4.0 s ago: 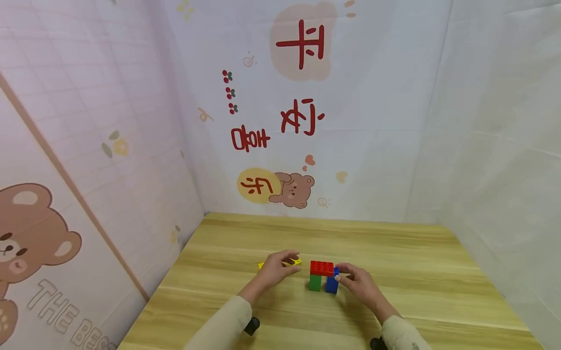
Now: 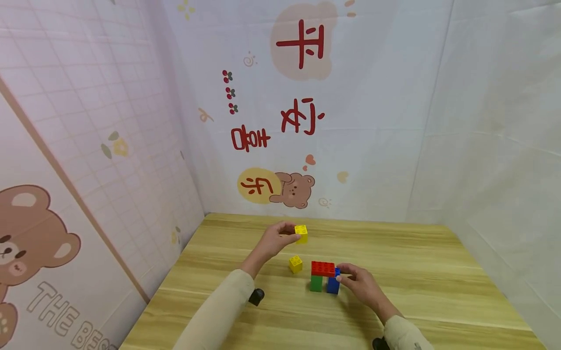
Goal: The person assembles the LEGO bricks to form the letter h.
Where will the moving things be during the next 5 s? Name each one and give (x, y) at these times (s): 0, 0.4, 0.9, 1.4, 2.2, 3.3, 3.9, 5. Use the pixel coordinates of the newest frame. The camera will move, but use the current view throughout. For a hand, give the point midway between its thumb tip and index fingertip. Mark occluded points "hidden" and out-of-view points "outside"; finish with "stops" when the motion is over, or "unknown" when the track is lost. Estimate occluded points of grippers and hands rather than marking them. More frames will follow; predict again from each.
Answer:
yellow LEGO brick: (302, 233) (312, 241) (318, 251) (318, 258) (318, 257) (318, 262) stops
left hand: (299, 234) (311, 240) (316, 251) (316, 258) (318, 257) (310, 250) (288, 243) (295, 266)

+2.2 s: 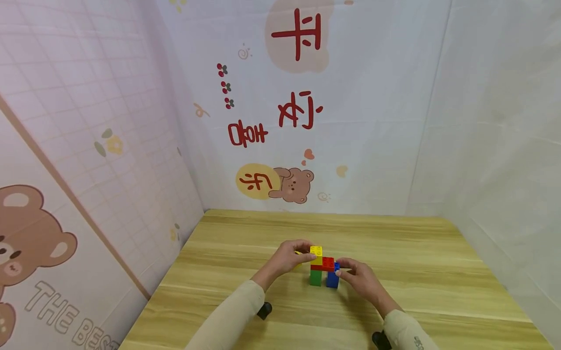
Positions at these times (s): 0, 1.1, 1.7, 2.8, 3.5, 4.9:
yellow LEGO brick: (294, 262) (294, 262) (294, 262) (295, 259) (283, 249) (314, 246)
left hand: (317, 255) (308, 248) (287, 241) (294, 263) (284, 246) (315, 245)

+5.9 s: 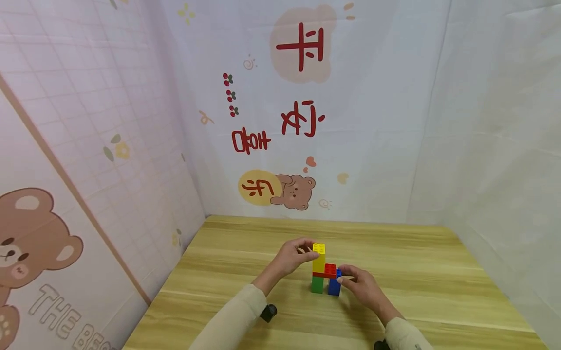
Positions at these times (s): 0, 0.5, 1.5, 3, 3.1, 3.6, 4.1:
yellow LEGO brick: (319, 266) (319, 266) (319, 263) (318, 253) stops
yellow LEGO brick: (319, 252) (319, 252) (320, 250) (318, 239) (318, 238) (317, 240) (315, 243)
left hand: (320, 253) (319, 253) (317, 266) (314, 265) (313, 264) (313, 268) (312, 270)

